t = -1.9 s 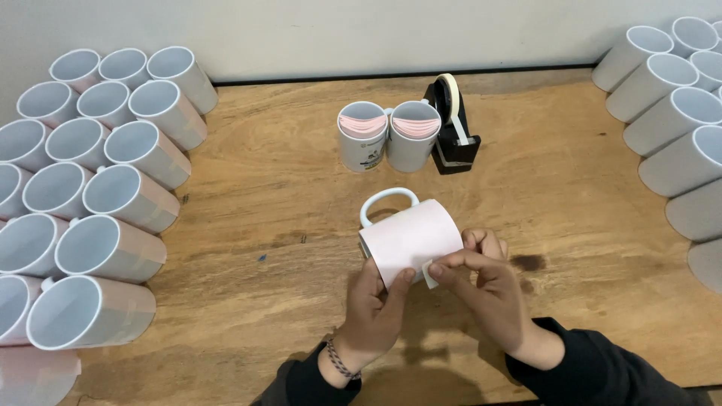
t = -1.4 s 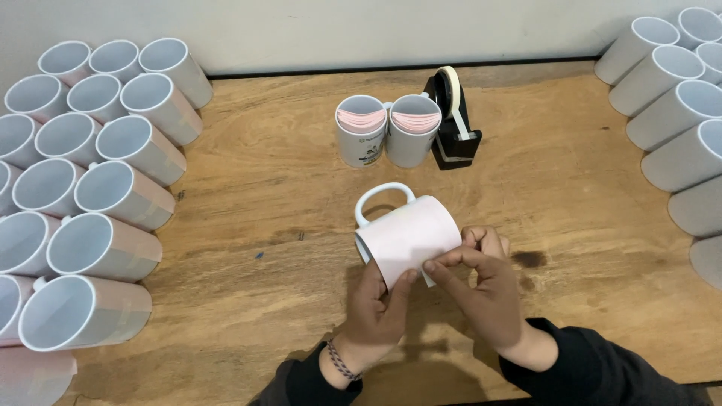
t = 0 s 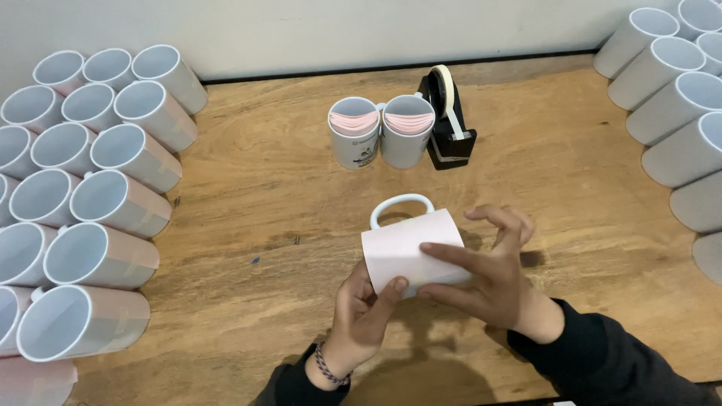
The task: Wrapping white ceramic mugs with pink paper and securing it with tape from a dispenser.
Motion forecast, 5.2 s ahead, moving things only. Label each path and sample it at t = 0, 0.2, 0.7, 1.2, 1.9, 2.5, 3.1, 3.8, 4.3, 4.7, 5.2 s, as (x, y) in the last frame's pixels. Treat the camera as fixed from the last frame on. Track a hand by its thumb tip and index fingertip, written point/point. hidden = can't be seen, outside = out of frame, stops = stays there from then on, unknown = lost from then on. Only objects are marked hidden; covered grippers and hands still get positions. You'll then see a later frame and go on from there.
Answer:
white ceramic mug: (413, 251) (425, 264) (440, 282) (440, 278) (439, 277) (425, 270) (392, 250) (369, 252) stops
pink paper sheet: (413, 248) (425, 261) (440, 282) (440, 277) (439, 276) (424, 262) hidden hidden hidden hidden hidden
strip of tape: (415, 279) (426, 296) (436, 319) (439, 312) (438, 310) (427, 295) hidden hidden hidden hidden hidden
left hand: (400, 280)/(401, 247) (405, 290)/(403, 253) (412, 317)/(417, 289) (414, 308)/(420, 280) (415, 307)/(419, 271) (400, 287)/(407, 257) (369, 279)/(387, 256) (343, 268)/(358, 239) (343, 271)/(355, 243) (340, 271)/(358, 247) (340, 275)/(358, 240)
right hand: (422, 292)/(428, 249) (487, 297)/(463, 228) (493, 334)/(490, 247) (502, 316)/(489, 244) (504, 271)/(480, 243) (477, 320)/(457, 226) (446, 229)/(402, 238) (396, 157)/(401, 106) (412, 111)/(410, 120) (412, 110)/(435, 120) (412, 107)/(425, 122)

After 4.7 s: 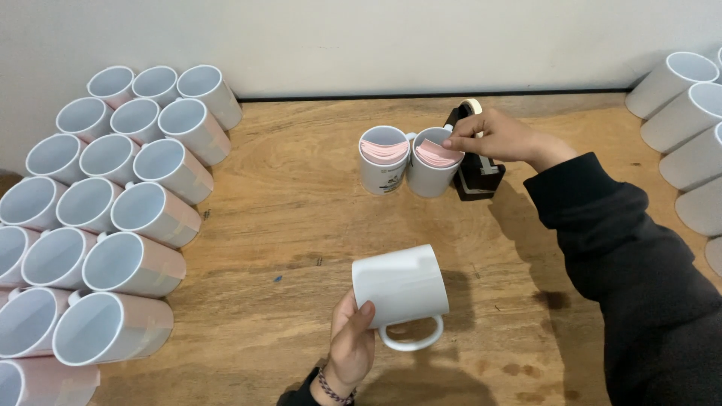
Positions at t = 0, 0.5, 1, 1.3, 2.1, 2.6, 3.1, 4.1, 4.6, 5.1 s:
white ceramic mug: (399, 285) (401, 288) (403, 288) (402, 289) (403, 291) (403, 293) (403, 293) (410, 300) (417, 305) (441, 323)
pink paper sheet: (437, 152) (437, 151) (438, 151) (437, 151) (439, 138) (440, 132) (440, 132) (462, 254) (422, 303) (443, 332)
left hand: (368, 302)/(385, 277) (370, 308)/(387, 272) (370, 309)/(387, 274) (372, 308)/(389, 275) (373, 314)/(390, 279) (375, 318)/(389, 283) (376, 317)/(391, 284) (364, 299)/(395, 276) (389, 306)/(405, 287) (400, 320)/(427, 301)
right hand: (445, 144)/(468, 155) (444, 140)/(457, 156) (443, 142)/(441, 150) (444, 144)/(445, 151) (448, 126)/(441, 123) (450, 122)/(446, 116) (450, 127)/(464, 110) (452, 222)/(441, 215) (454, 331)/(445, 286) (476, 370)/(478, 308)

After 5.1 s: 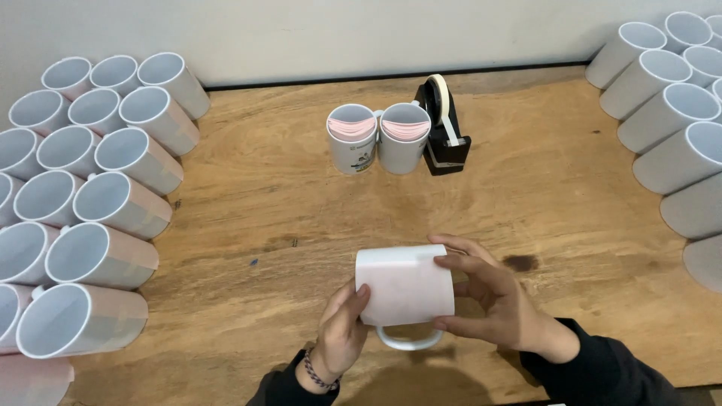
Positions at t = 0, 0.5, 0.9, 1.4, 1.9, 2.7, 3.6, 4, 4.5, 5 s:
strip of tape: hidden hidden hidden hidden hidden hidden hidden hidden (457, 151) (461, 175)
left hand: (365, 285)/(393, 267) (396, 298)/(403, 272) (396, 295)/(407, 272) (401, 298)/(405, 274) (399, 297)/(406, 276) (400, 292)/(407, 281) (393, 288)/(401, 292) (390, 287)/(398, 287) (389, 284)/(397, 279) (393, 292)/(401, 287)
right hand: (438, 324)/(435, 264) (441, 322)/(444, 263) (442, 322)/(441, 261) (442, 321)/(442, 257) (439, 326)/(440, 264) (433, 330)/(436, 272) (467, 128)/(464, 135) (452, 128)/(452, 134) (458, 149)/(462, 157) (466, 174)/(466, 180)

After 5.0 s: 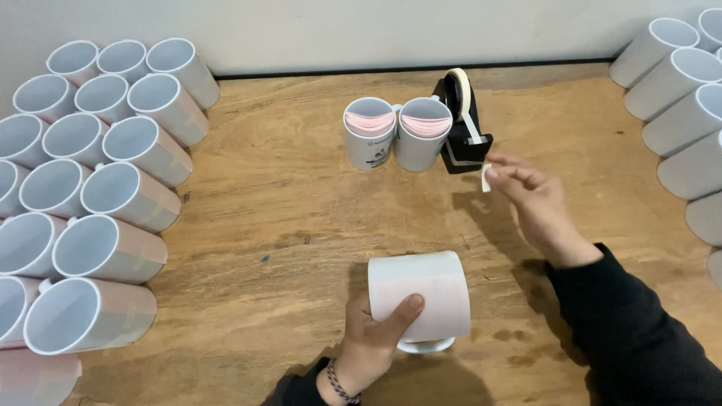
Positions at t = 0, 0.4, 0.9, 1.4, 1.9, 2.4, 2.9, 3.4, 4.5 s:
white ceramic mug: (419, 295) (420, 300) (419, 301) (418, 301) (418, 302) (419, 297) (427, 293) (432, 296) (401, 275)
pink paper sheet: (421, 307) (420, 311) (419, 314) (417, 314) (420, 310) (420, 303) (427, 291) (433, 297) (400, 271)
strip of tape: (486, 177) (433, 287) (423, 279) (420, 282) (418, 279) (420, 273) (421, 262) (427, 265) hidden
left hand: (416, 299)/(423, 294) (422, 306)/(428, 293) (424, 310)/(430, 292) (429, 314)/(436, 298) (413, 301)/(422, 293) (413, 292)/(418, 280) (430, 323)/(427, 272) (435, 331)/(424, 278) (406, 298)/(399, 255)
right hand: (492, 176)/(492, 182) (436, 285)/(435, 291) (428, 288)/(430, 281) (425, 287)/(420, 277) (447, 340)/(448, 279) (454, 344)/(451, 278) (461, 321)/(453, 257) (471, 330)/(465, 263) (482, 128)/(478, 133)

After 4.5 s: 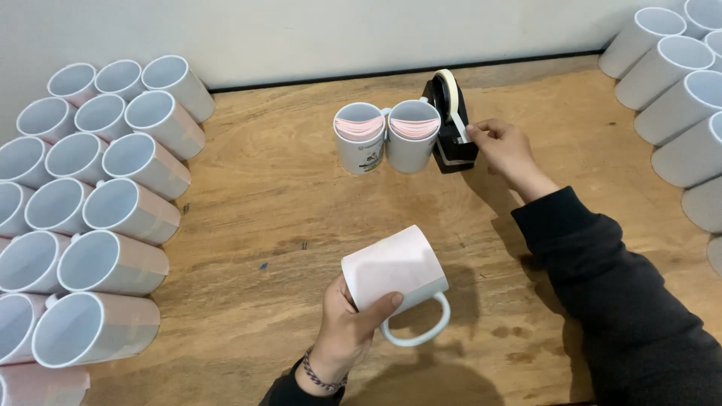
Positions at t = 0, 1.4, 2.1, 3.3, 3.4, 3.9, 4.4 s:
white ceramic mug: (395, 274) (390, 274) (388, 272) (390, 273) (391, 274) (408, 283) (404, 299)
pink paper sheet: (394, 270) (388, 269) (388, 270) (391, 270) (392, 270) (408, 280) (403, 293)
strip of tape: hidden (467, 147) (421, 302) (419, 300) (419, 301) (423, 311) (411, 327)
left hand: (399, 296)/(392, 255) (394, 297)/(385, 256) (406, 298)/(391, 263) (412, 300)/(400, 265) (413, 302)/(403, 266) (418, 311)/(413, 270) (394, 327)/(405, 271)
right hand: (472, 126)/(469, 130) (470, 147)/(474, 158) (423, 301)/(422, 307) (421, 295)/(423, 295) (425, 295)/(439, 303) (437, 312)/(487, 290) (447, 325)/(434, 258)

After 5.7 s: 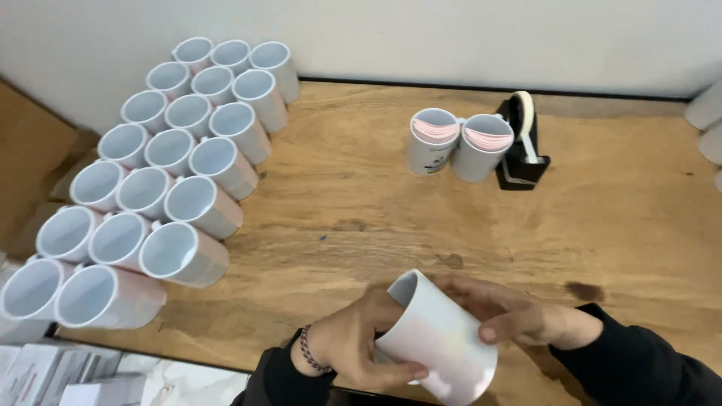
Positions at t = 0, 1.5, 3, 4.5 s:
white ceramic mug: (438, 338) (161, 335) (142, 319) hidden
left hand: (428, 368)/(431, 354) (160, 369)/(121, 334) (152, 355)/(120, 342) (463, 199)/(407, 176)
right hand: (483, 337)/(419, 290) (172, 374)/(158, 311) (155, 353)/(171, 296) (441, 196)/(446, 153)

